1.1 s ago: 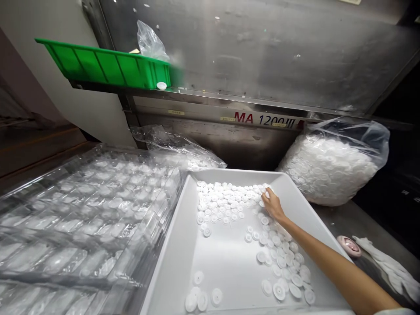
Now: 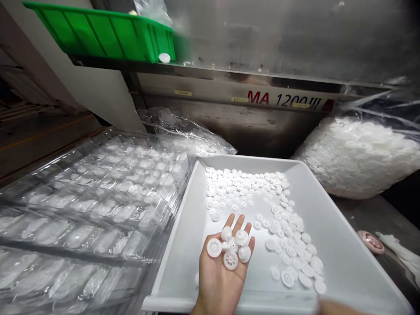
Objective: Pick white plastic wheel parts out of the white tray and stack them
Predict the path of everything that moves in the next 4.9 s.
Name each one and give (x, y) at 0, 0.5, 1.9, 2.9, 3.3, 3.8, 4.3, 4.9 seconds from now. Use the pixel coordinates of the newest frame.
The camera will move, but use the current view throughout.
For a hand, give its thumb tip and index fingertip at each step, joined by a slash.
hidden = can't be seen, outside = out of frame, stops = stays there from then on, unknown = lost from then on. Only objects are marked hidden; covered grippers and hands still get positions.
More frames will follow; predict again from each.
handful of white plastic wheels: (230, 246) (231, 248) (238, 250) (240, 249) (239, 246) stops
left hand: (226, 235)/(230, 218) (229, 235)/(234, 219) (235, 238)/(236, 224) (233, 237)/(241, 219) (231, 237)/(241, 219) (232, 237)/(239, 220) stops

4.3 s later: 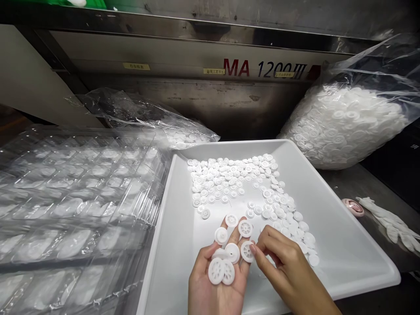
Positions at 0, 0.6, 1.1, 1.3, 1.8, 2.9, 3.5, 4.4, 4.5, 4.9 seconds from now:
right hand: (255, 248)/(266, 269) (266, 257)/(272, 260) (257, 262)/(256, 251) (257, 262)/(256, 254) (258, 260)/(259, 247) (249, 265)/(237, 244) (249, 257)/(234, 259) (250, 256)/(248, 244) (250, 255)/(248, 245) (251, 257)/(250, 248)

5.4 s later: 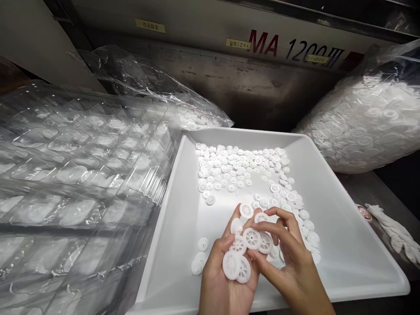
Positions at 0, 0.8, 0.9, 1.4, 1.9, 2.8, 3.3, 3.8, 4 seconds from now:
handful of white plastic wheels: (245, 243) (241, 253) (243, 254) (242, 250) (244, 250) (245, 250) (246, 244) stops
left hand: (235, 228)/(237, 208) (238, 230)/(244, 215) (239, 230)/(247, 221) (233, 224)/(248, 208) (235, 226)/(247, 209) (235, 230)/(250, 208) (233, 228)/(241, 200) (233, 235)/(243, 201) (229, 230)/(245, 204)
right hand: (255, 250)/(254, 232) (252, 236)/(240, 236) (251, 234)/(241, 237) (260, 242)/(241, 241) (264, 247)/(250, 239) (261, 260)/(248, 256) (272, 272)/(261, 271) (278, 281)/(265, 276) (276, 277)/(265, 278)

